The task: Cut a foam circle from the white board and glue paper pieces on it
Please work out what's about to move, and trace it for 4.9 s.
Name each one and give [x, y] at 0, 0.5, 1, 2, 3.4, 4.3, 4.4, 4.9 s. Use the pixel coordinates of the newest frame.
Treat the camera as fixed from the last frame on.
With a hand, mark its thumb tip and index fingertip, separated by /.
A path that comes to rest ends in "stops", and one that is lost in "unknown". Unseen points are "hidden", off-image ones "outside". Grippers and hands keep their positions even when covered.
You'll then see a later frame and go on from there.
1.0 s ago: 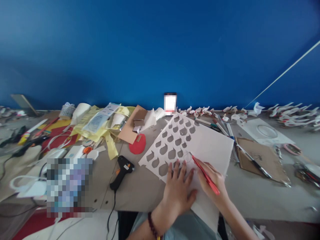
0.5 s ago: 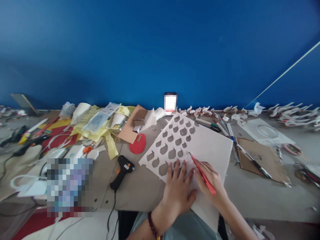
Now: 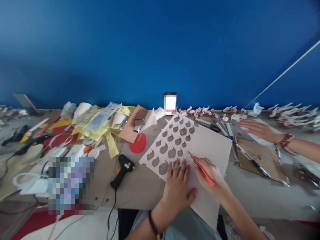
white foam board with cut-outs: [192, 159] [193, 160] [192, 160] hidden [185, 163] stops
red craft knife: [202, 169] [202, 172] [203, 174] [206, 180] [200, 156] [198, 160] stops
right hand: [197, 166]/[190, 158] [197, 169]/[190, 159] [198, 171]/[190, 161] [200, 176]/[192, 165] [189, 159]/[188, 158] [185, 160]/[183, 160] stops

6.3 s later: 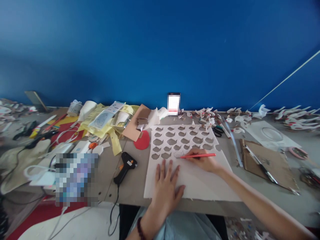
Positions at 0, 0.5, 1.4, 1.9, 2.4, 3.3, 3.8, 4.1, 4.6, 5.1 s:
red craft knife: [198, 156] [201, 156] [198, 162] [196, 161] [196, 162] [192, 164] [194, 166] [196, 168] [211, 155] [191, 137]
right hand: [187, 158]/[185, 158] [191, 158]/[188, 158] [186, 160]/[181, 157] [186, 159]/[181, 157] [185, 159]/[180, 158] [182, 160]/[178, 158] [185, 162]/[180, 160] [187, 163]/[181, 161] [196, 153]/[191, 149] [181, 134]/[182, 141]

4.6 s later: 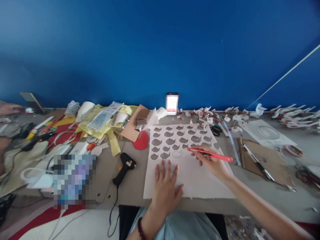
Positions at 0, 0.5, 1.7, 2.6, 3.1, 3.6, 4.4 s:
red craft knife: [210, 154] [189, 137] [186, 176] [182, 174] [182, 174] [183, 177] [199, 178]
left hand: [181, 185]/[179, 166] [181, 184]/[179, 166] [173, 180]/[175, 168] [175, 183]/[176, 168] stops
right hand: [195, 153]/[190, 149] [180, 134]/[181, 141] [182, 172]/[176, 161] [178, 170]/[171, 160] [178, 170]/[171, 161] [179, 174]/[171, 165] [192, 173]/[188, 165]

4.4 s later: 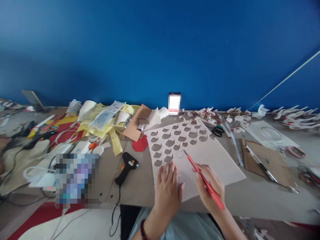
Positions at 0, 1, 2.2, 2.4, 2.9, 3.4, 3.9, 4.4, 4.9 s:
red craft knife: [203, 179] [188, 140] [187, 140] [187, 140] [186, 138] [188, 137] [190, 136] [204, 130] [206, 143]
right hand: [196, 174]/[192, 166] [179, 137]/[187, 144] [180, 139]/[185, 144] [180, 139]/[185, 144] [180, 139]/[185, 144] [181, 138]/[185, 142] [184, 137]/[189, 141] [194, 125]/[198, 134] [196, 143]/[197, 145]

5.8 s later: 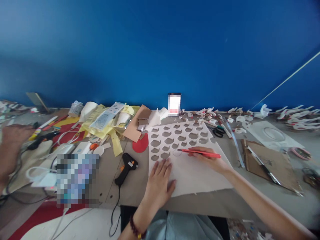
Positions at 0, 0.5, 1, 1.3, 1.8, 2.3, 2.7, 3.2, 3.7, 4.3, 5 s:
red craft knife: [200, 153] [198, 152] [198, 152] [196, 151] [196, 150] [199, 149] [205, 146] [186, 149] [183, 145] stops
left hand: [175, 180]/[174, 166] [173, 179]/[174, 165] [173, 179]/[174, 165] [172, 180]/[174, 166] [172, 179]/[173, 165] [172, 179]/[173, 165] [173, 179]/[173, 165] [183, 202]/[179, 169] [182, 192]/[182, 177] [182, 193]/[182, 179] [181, 194]/[182, 180]
right hand: [195, 153]/[189, 149] [193, 152]/[187, 150] [192, 152]/[186, 150] [191, 152]/[184, 149] [192, 151]/[185, 150] [193, 151]/[188, 150] [199, 145]/[192, 143] [184, 152]/[179, 147] [181, 148]/[177, 144] stops

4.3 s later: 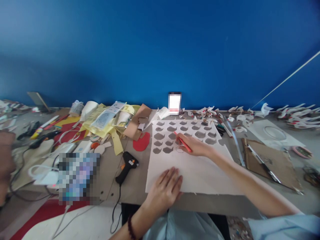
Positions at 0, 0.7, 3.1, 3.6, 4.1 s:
red craft knife: [183, 143] [183, 143] [189, 162] [196, 159] [193, 156]
left hand: [182, 191]/[182, 178] [181, 192]/[182, 179] [159, 156]/[165, 154] [157, 162]/[161, 156] [158, 151]/[166, 150]
right hand: [180, 147]/[177, 142] [180, 149]/[179, 144] [187, 161]/[181, 161] [192, 157]/[189, 158] [192, 156]/[185, 153]

